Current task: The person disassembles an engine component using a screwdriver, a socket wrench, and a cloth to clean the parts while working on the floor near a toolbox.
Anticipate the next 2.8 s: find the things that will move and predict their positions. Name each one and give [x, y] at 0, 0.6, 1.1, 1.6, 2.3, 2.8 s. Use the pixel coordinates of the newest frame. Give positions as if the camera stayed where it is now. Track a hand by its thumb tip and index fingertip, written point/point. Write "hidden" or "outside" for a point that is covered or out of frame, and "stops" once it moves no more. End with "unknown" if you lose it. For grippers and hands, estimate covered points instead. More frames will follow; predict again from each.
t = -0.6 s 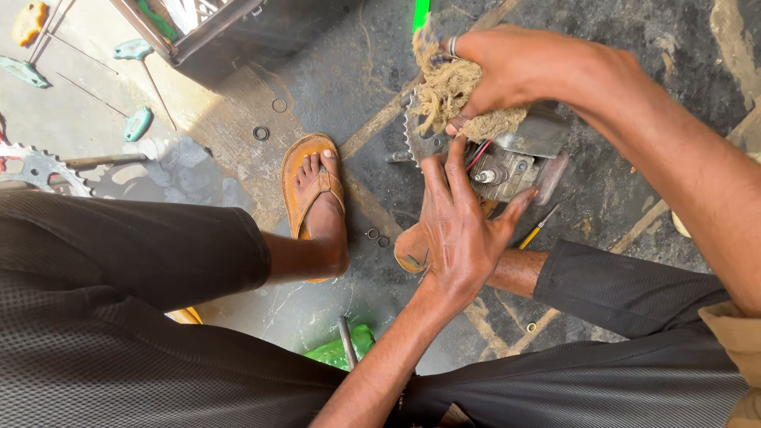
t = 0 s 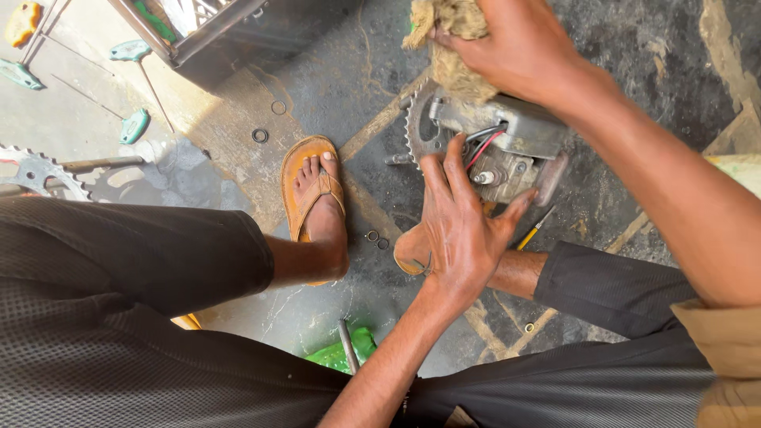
crumpled tan cleaning rag: [452, 42] [431, 93] [458, 103] [507, 30] [605, 154] [487, 261]
left hand: [532, 195]/[457, 135] [540, 194]/[461, 134] [538, 195]/[461, 134] [543, 201]/[464, 133] [530, 228]/[487, 122] [476, 201]/[493, 121]
right hand: [453, 51]/outside [462, 111]/[420, 56] [454, 91]/[443, 43] [514, 49]/[511, 18] [584, 174]/[607, 132] [513, 265]/[494, 242]

